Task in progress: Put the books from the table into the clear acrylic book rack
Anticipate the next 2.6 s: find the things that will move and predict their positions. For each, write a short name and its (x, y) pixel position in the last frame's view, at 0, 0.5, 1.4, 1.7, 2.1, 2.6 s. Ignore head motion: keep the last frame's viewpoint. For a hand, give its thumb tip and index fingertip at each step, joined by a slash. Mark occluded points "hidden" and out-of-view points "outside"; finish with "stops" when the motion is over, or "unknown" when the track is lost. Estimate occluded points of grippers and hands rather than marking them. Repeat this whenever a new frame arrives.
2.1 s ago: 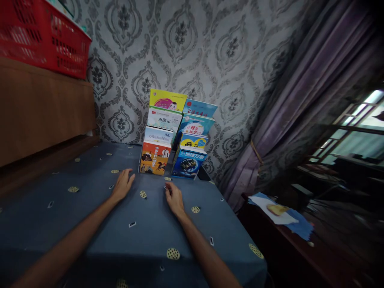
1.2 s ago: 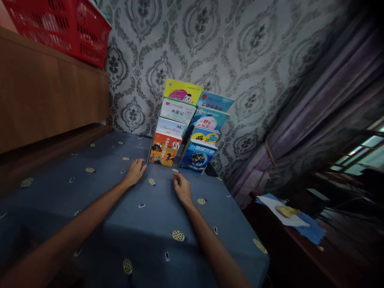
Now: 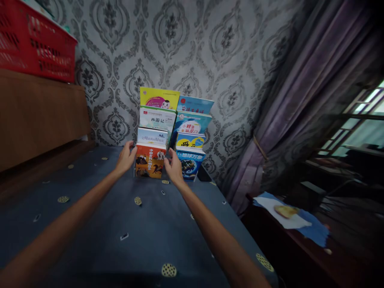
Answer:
left hand: (136, 148)/(134, 143) (140, 136)/(140, 129) (184, 143)/(182, 132) (185, 144)/(182, 132) (181, 141)/(184, 131) (156, 113)/(159, 106)
right hand: (165, 159)/(168, 149) (161, 144)/(167, 132) (205, 138)/(201, 135) (204, 139)/(199, 137) (205, 134)/(204, 129) (174, 127)/(170, 122)

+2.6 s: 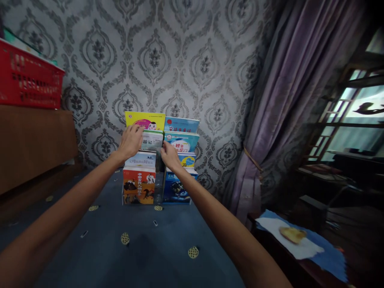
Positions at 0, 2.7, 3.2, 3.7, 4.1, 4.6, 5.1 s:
left hand: (141, 136)/(144, 128) (132, 125)/(135, 120) (132, 125)/(134, 120) (125, 118)/(128, 119) (118, 138)/(120, 137) (122, 207)/(122, 207) (128, 224)/(130, 225)
right hand: (161, 148)/(158, 143) (167, 121)/(163, 120) (166, 120)/(163, 119) (166, 119)/(162, 114) (182, 121)/(179, 117) (178, 213)/(180, 223) (166, 226)/(163, 223)

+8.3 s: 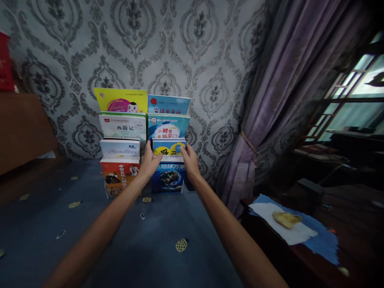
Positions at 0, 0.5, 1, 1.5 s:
right hand: (180, 146)/(180, 140) (180, 148)/(180, 141) (180, 148)/(181, 142) (180, 132)/(181, 128)

